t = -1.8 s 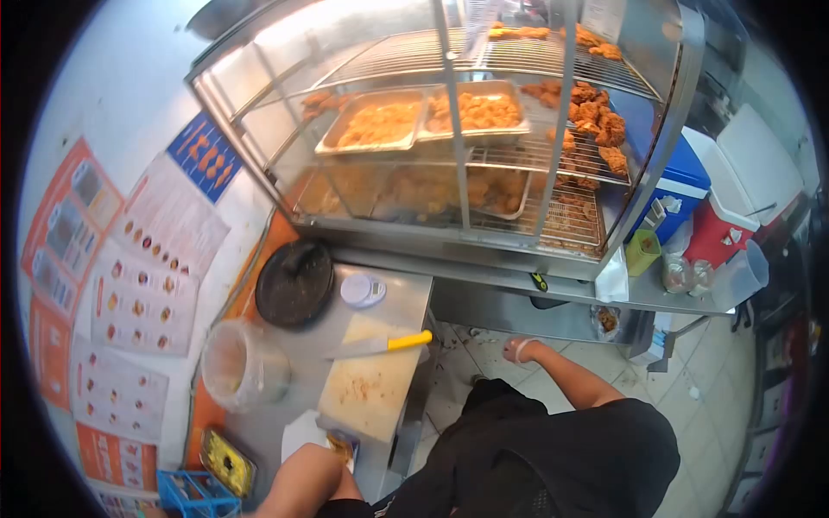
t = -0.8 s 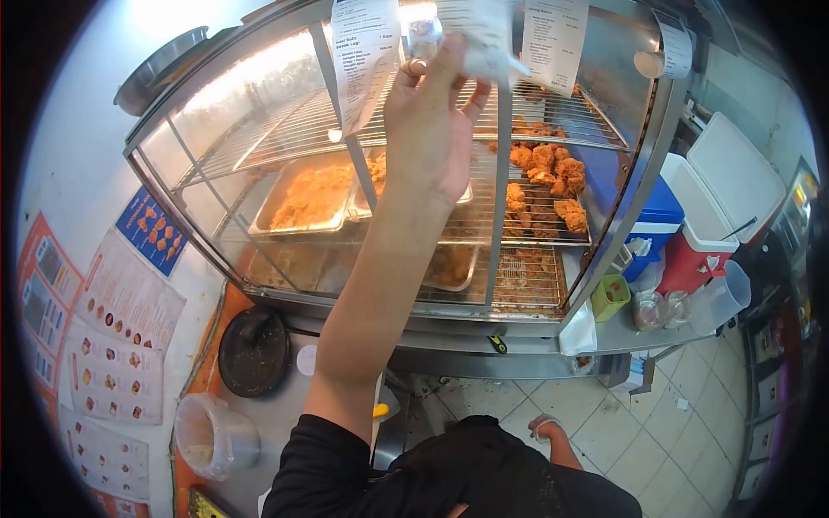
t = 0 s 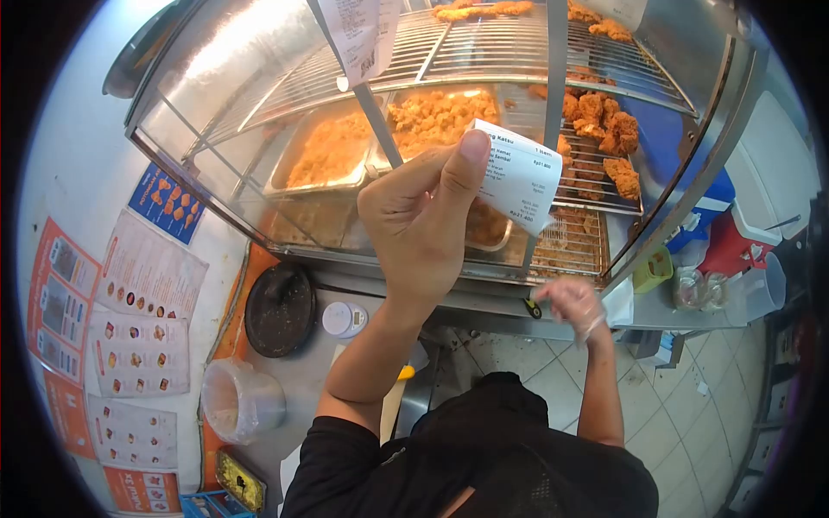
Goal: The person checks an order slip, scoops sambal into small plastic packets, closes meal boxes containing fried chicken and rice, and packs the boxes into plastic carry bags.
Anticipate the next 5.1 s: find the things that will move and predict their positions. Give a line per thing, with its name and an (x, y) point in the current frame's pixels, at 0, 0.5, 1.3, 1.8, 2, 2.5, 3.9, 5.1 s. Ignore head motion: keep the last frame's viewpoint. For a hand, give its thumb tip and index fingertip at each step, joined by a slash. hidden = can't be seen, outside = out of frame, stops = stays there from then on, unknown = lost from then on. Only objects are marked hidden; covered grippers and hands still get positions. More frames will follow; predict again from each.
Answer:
white printed order slip: (518, 174) (408, 265) (265, 473) (276, 517) outside outside hidden hidden
open meal box with sliced chicken and wrapped rice: hidden hidden outside outside outside outside outside (326, 517)
dark long-handled spoon: hidden hidden hidden (241, 431) (241, 431) (241, 431) hidden (244, 392)
left hand: (473, 145)/(490, 147) (425, 283)/(399, 246) (302, 508)/(304, 502) outside outside outside outside outside
right hand: (553, 292)/(541, 299) (432, 270)/(433, 277) (266, 460)/(276, 461) (272, 509)/(281, 508) outside outside/(362, 513) (259, 390)/(260, 390) (244, 378)/(246, 385)

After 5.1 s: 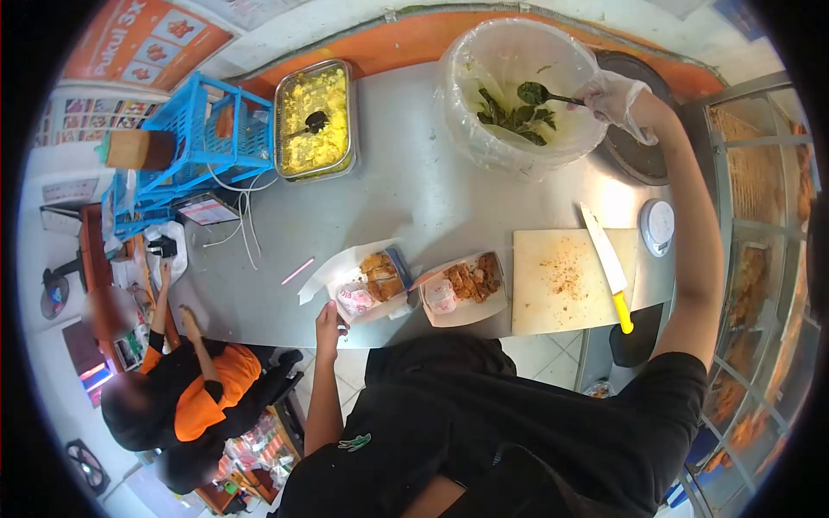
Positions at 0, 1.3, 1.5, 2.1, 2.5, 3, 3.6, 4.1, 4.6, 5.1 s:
open meal box with sliced chicken and wrapped rice: (370, 285) (371, 283) (374, 280) (373, 293) (376, 285) (387, 274) (387, 274) (387, 274) hidden hidden
dark long-handled spoon: (549, 96) (345, 293) (432, 208) hidden hidden hidden hidden hidden hidden hidden
left hand: (332, 301)/(343, 312) (363, 312)/(336, 298) (367, 311)/(337, 296) (347, 312)/(331, 302) (337, 299)/(339, 295) (324, 354)/(330, 363) (315, 382)/(321, 383) (301, 361)/(312, 356) (321, 388)/(334, 377) (353, 437)/(357, 432)
right hand: (597, 110)/(578, 110) (374, 326)/(361, 304) (448, 274)/(445, 240) (426, 339)/(422, 333) (393, 357)/(396, 358) (232, 312)/(241, 310) (158, 256)/(161, 249) (176, 258)/(187, 249) (249, 363)/(253, 358) (290, 447)/(293, 440)

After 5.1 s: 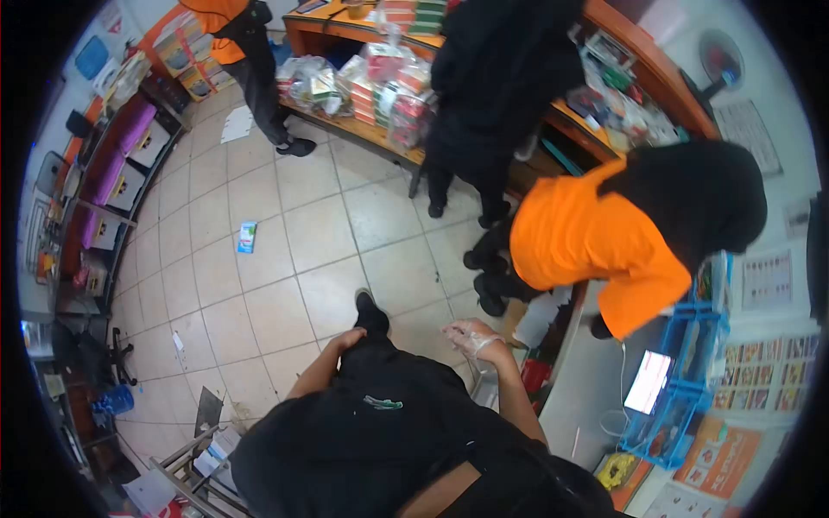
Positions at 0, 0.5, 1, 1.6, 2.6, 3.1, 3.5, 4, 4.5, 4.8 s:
left hand: (365, 333)/(368, 336) (301, 282)/(305, 287) (309, 150)/(313, 153) (314, 114)/(317, 119) (377, 34)/(379, 39) outside outside outside outside outside
right hand: (450, 334)/(449, 330) (365, 200)/(368, 206) (360, 89)/(360, 96) (378, 56)/(379, 63) (378, 52)/(380, 59) (390, 70)/(390, 80) (410, 98)/(410, 107) (393, 231)/(392, 237) (391, 196)/(387, 198) (396, 202)/(395, 206)

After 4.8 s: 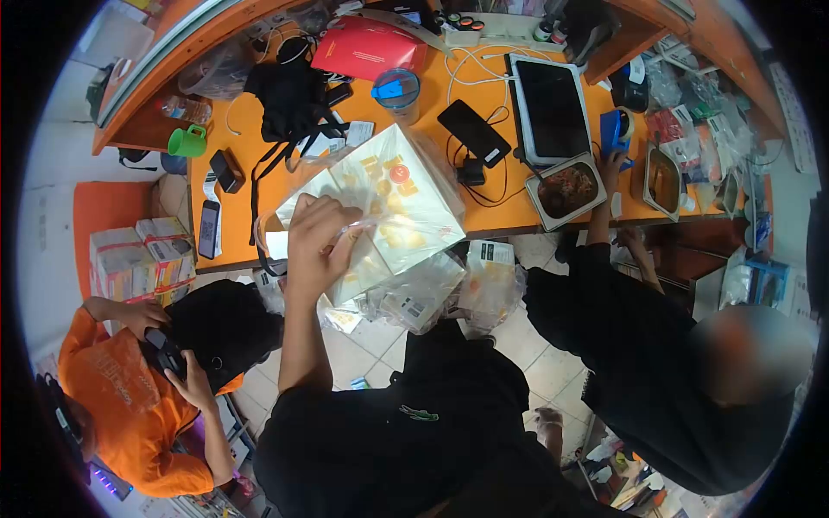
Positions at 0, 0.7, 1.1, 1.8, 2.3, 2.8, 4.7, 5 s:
stack of meal boxes in a clear carry bag: (373, 211) (387, 190) (380, 199) stops
left hand: (361, 228)/(354, 220) (394, 208)/(393, 191) (529, 290)/(537, 277) (574, 395)/(576, 391) (576, 407)/(574, 401) (593, 391)/(594, 385) (762, 280)/(763, 271) (765, 301)/(766, 293)
right hand: (534, 415)/(532, 411) (529, 415)/(530, 411) (520, 415)/(521, 410) (525, 422)/(518, 424) (528, 449)/(527, 446) (555, 448)/(550, 449) unknown

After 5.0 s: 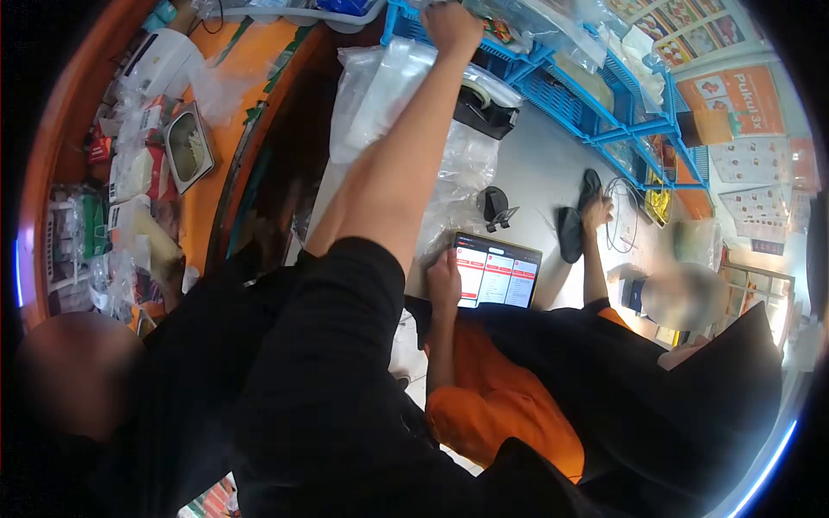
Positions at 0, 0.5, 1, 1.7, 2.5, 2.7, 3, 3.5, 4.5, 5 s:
bundle of small clear plastic packets: hidden (442, 142) (424, 252) (333, 504) (211, 483) (205, 472) (205, 467) (203, 469) (195, 455) (197, 454)
left hand: (480, 16)/(465, 7) (434, 142)/(424, 126) (425, 257)/(409, 242) outside (225, 495)/(217, 493) (219, 483)/(213, 480) (218, 478)/(215, 477) (215, 475)/(213, 474) (198, 462)/(195, 458) (204, 462)/(202, 457)

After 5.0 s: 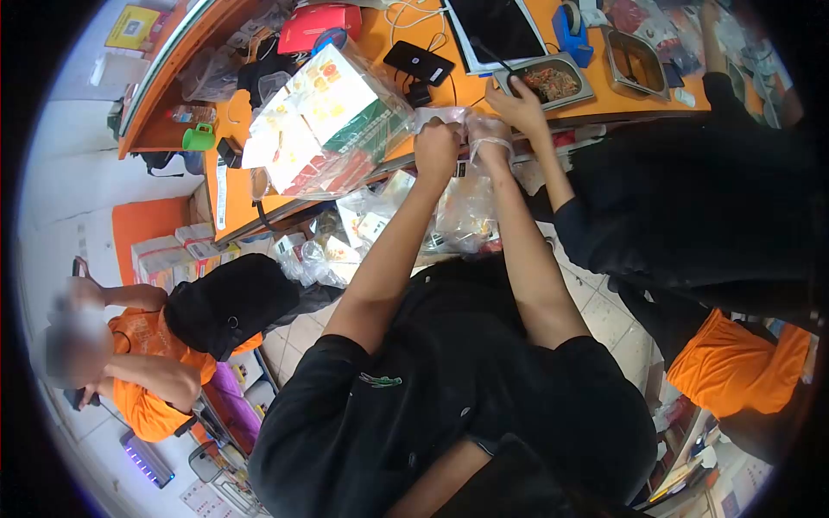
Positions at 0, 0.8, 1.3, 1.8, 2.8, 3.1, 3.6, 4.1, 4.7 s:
bundle of small clear plastic packets: (438, 120) (447, 116) (456, 96) (457, 108) stops
single small clear plastic packet: hidden hidden (438, 87) (437, 82) (513, 182) (559, 194) (613, 229) (629, 236) (616, 240)
left hand: (454, 135)/(457, 129) (468, 125)/(464, 122) (433, 88)/(431, 88) (438, 81)/(434, 77) (510, 187)/(508, 183) (565, 205)/(564, 203) (624, 237)/(620, 235) (640, 252)/(633, 251) (622, 256)/(618, 251)
right hand: (465, 116)/(470, 127) (468, 112)/(461, 120) (477, 101)/(474, 101) (492, 135)/(494, 123) (528, 186)/(523, 176) (580, 227)/(581, 208) (630, 252)/(633, 233) (642, 264)/(646, 252) (635, 265)/(639, 263)

